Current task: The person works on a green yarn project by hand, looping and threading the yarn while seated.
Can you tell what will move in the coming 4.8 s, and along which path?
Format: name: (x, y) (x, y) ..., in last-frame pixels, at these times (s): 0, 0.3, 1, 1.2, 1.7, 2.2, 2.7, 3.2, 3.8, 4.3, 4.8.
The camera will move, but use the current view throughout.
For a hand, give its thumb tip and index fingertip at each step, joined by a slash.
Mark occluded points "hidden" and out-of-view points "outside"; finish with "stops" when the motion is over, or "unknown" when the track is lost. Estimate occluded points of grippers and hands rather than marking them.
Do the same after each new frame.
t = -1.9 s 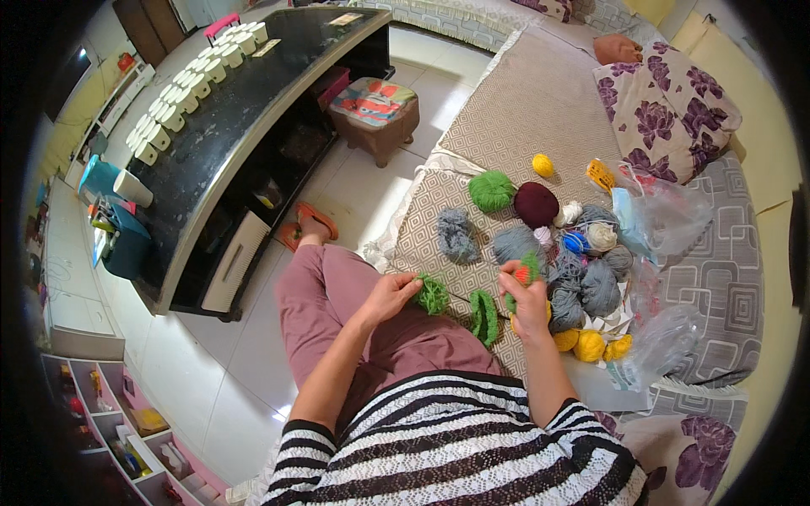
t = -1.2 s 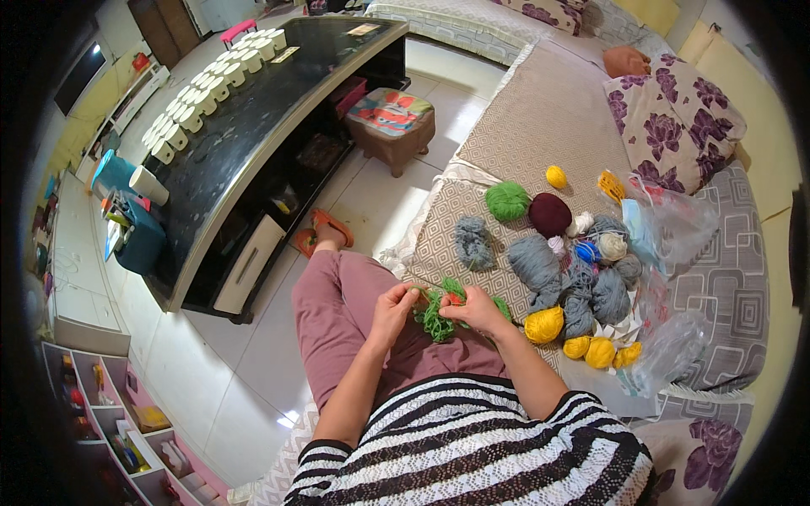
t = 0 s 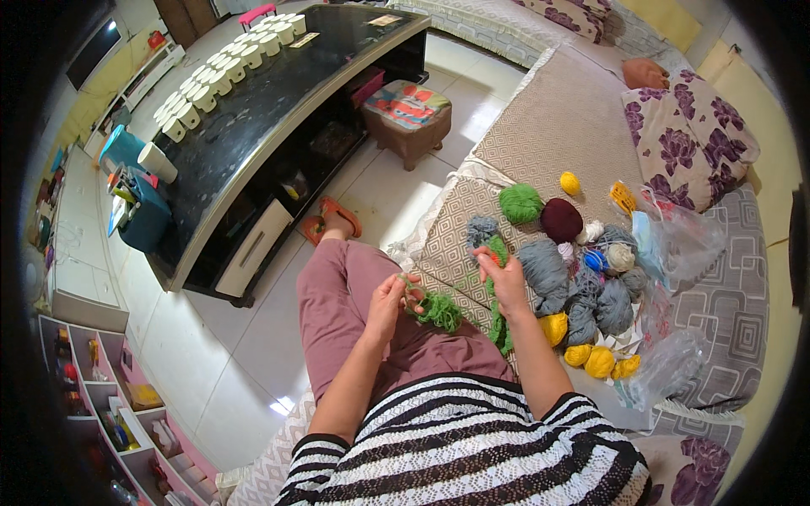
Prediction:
tangled green yarn bundle: (440, 311) (431, 297) (412, 299) (412, 302) (407, 295) (408, 306) (411, 308) (420, 309) (418, 307) (415, 306) (398, 309)
green crochet piece with orange hook: (495, 259) (522, 261) (566, 255) (574, 258) (596, 264) (587, 257) (486, 298) (450, 311) (453, 311) (455, 310) (461, 305)
left hand: (401, 276)/(417, 280) (381, 269)/(399, 274) (342, 277)/(363, 277) (341, 279)/(359, 279) (348, 296)/(355, 285) (385, 349)/(403, 340) (417, 381)/(432, 369) (392, 375)/(400, 358) (405, 320)/(403, 319) (400, 315)/(400, 317) (370, 309)/(370, 313)
right hand: (479, 258)/(475, 255) (508, 257)/(502, 258) (568, 239)/(552, 243) (583, 239)/(564, 242) (615, 245)/(599, 244) (589, 246)/(580, 241) (474, 302)/(472, 295) (436, 316)/(436, 309) (438, 310)/(437, 312) (439, 310)/(436, 311) (443, 303)/(442, 299)

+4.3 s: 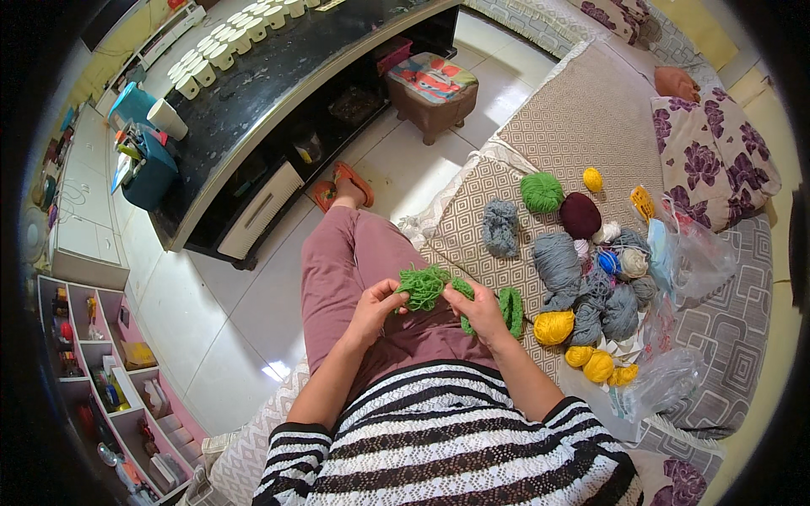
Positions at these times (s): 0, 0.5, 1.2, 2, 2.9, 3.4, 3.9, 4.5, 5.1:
tangled green yarn bundle: (423, 286) (405, 287) (374, 283) (371, 301) (369, 309) (371, 312) (378, 309) stops
green crochet piece with orange hook: (463, 295) (471, 290) (535, 289) (564, 258) (393, 306) (398, 317) (394, 336) (401, 311) (404, 307)
left hand: (406, 294)/(405, 295) (375, 284)/(375, 288) (343, 273)/(347, 273) (340, 288)/(344, 285) (352, 323)/(349, 301) (330, 320)/(327, 313) (371, 326)/(373, 329) (374, 319)/(371, 321) (367, 313)/(367, 311)
right hand: (447, 293)/(444, 293) (452, 286)/(451, 282) (530, 301)/(537, 289) (552, 244)/(547, 252) (382, 322)/(387, 305) (386, 327)/(391, 317) (381, 347)/(378, 337) (392, 322)/(394, 304) (395, 317)/(397, 304)

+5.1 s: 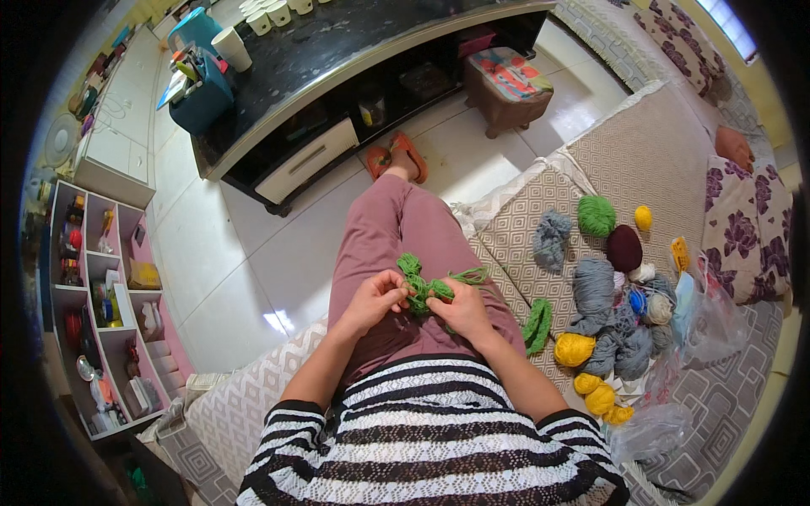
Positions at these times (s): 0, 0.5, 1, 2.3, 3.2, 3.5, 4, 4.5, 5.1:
tangled green yarn bundle: (416, 287) (422, 280) (422, 283) (424, 280) (438, 288) (424, 272) (418, 268) (422, 269) (427, 269)
green crochet piece with orange hook: (442, 292) (459, 286) (456, 287) (453, 290) (482, 294) (545, 297) (612, 302) (646, 323) (663, 343)
left hand: (404, 290)/(404, 288) (407, 292)/(407, 285) (418, 293)/(416, 291) (413, 287)/(409, 291) (433, 296)/(429, 286) (410, 273)/(405, 273) (403, 270)/(401, 266) (399, 261)/(407, 262) (398, 259)/(405, 263)
right hand: (431, 300)/(435, 287) (444, 286)/(446, 286) (441, 288)/(441, 287) (434, 298)/(439, 295) (461, 296)/(463, 293) (534, 282)/(525, 285) (621, 282)/(617, 272) (660, 307)/(660, 296) (679, 334)/(680, 326)

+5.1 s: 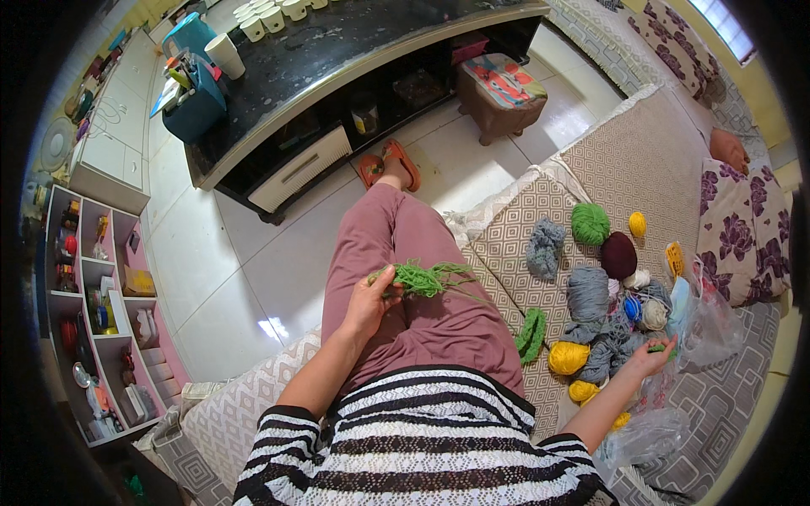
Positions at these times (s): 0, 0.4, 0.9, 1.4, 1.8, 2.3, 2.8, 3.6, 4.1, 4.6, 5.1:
tangled green yarn bundle: (419, 280) (421, 273) (446, 273) (441, 274) (432, 282) (425, 264) (430, 267) (440, 278) (441, 281) (448, 288) (424, 290)
green crochet piece with orange hook: (658, 348) (568, 298) (485, 276) (476, 283) (474, 287) (487, 302) (477, 330) (484, 295) (509, 296) (503, 294) (498, 303)
left hand: (390, 269)/(398, 274) (411, 276)/(410, 271) (424, 294)/(425, 278) (426, 283)/(426, 270) (418, 271)/(430, 263) (408, 266)/(413, 245) (434, 280)/(420, 245) (437, 298)/(430, 254) (416, 291)/(422, 265) (434, 297)/(436, 291) (411, 273)/(415, 274)
right hand: (675, 339)/(676, 331) (551, 293)/(551, 289) (467, 273)/(465, 271) (460, 278)/(458, 279) (456, 284)/(454, 283) (470, 295)/(466, 301) (458, 333)/(465, 332) (468, 294)/(474, 287) (492, 285)/(491, 285) (487, 283)/(485, 284) (485, 307)/(491, 297)

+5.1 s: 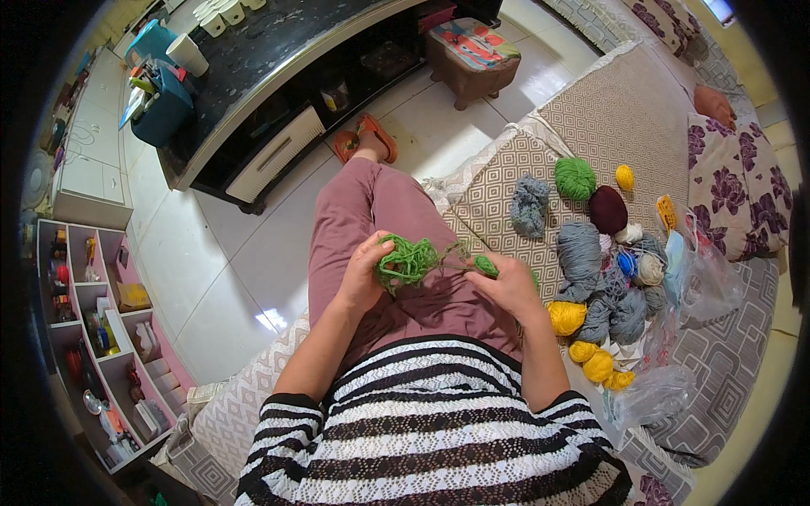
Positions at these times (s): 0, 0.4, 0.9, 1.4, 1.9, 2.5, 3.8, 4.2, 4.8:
tangled green yarn bundle: (406, 261) (399, 265) (393, 270) (391, 265) (379, 270) (381, 279) (380, 280) (385, 279) (372, 272)
green crochet piece with orange hook: (486, 267) (580, 246) (644, 285) (573, 272) (488, 270) (447, 262) (423, 286) (436, 282) (465, 272)
left hand: (392, 244)/(395, 245) (383, 239)/(392, 241) (378, 238)/(396, 237) (383, 249)/(387, 254) (356, 251)/(364, 259) (362, 269)/(370, 266) (335, 251)/(341, 252) (360, 276)/(362, 271) (324, 258)/(331, 258)
right hand: (472, 272)/(478, 261) (564, 238)/(564, 243) (668, 266)/(654, 259) (588, 255)/(572, 258) (479, 262)/(470, 255) (428, 239)/(431, 240) (411, 291)/(406, 250) (421, 284)/(418, 255) (443, 260)/(445, 256)

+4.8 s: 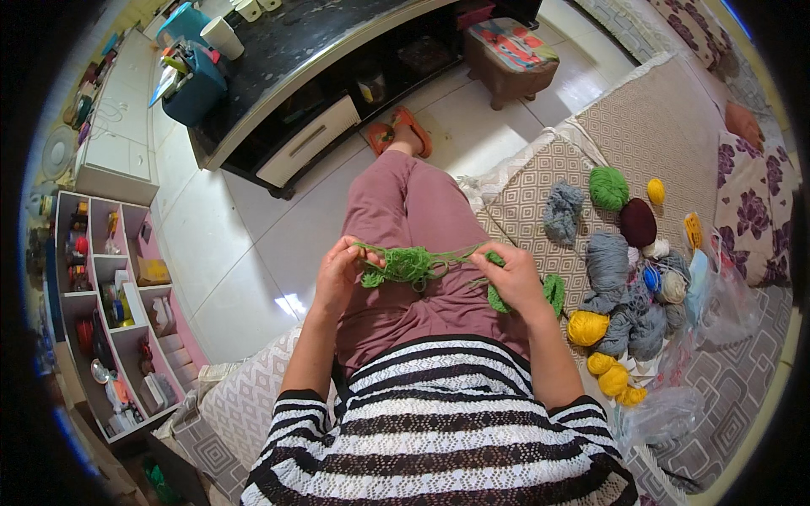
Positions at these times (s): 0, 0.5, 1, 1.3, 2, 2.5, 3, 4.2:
tangled green yarn bundle: (402, 266) (402, 274) (404, 272) (405, 274) stops
green crochet piece with orange hook: (495, 273) (468, 265) (457, 263) (457, 249) (447, 263) (438, 267) (438, 267) (450, 262)
left hand: (355, 248)/(361, 249) (366, 251)/(376, 248) (382, 266)/(381, 239) (392, 272)/(391, 243) (404, 271)/(403, 248) (411, 272)/(412, 251) (407, 269)/(409, 250) (402, 267)/(404, 244)
right hand: (475, 259)/(477, 256) (447, 257)/(447, 240) (433, 252)/(435, 245) (433, 234)/(433, 235) (421, 253)/(423, 256) (415, 261)/(416, 262) (416, 261)/(417, 263) (431, 256)/(429, 256)

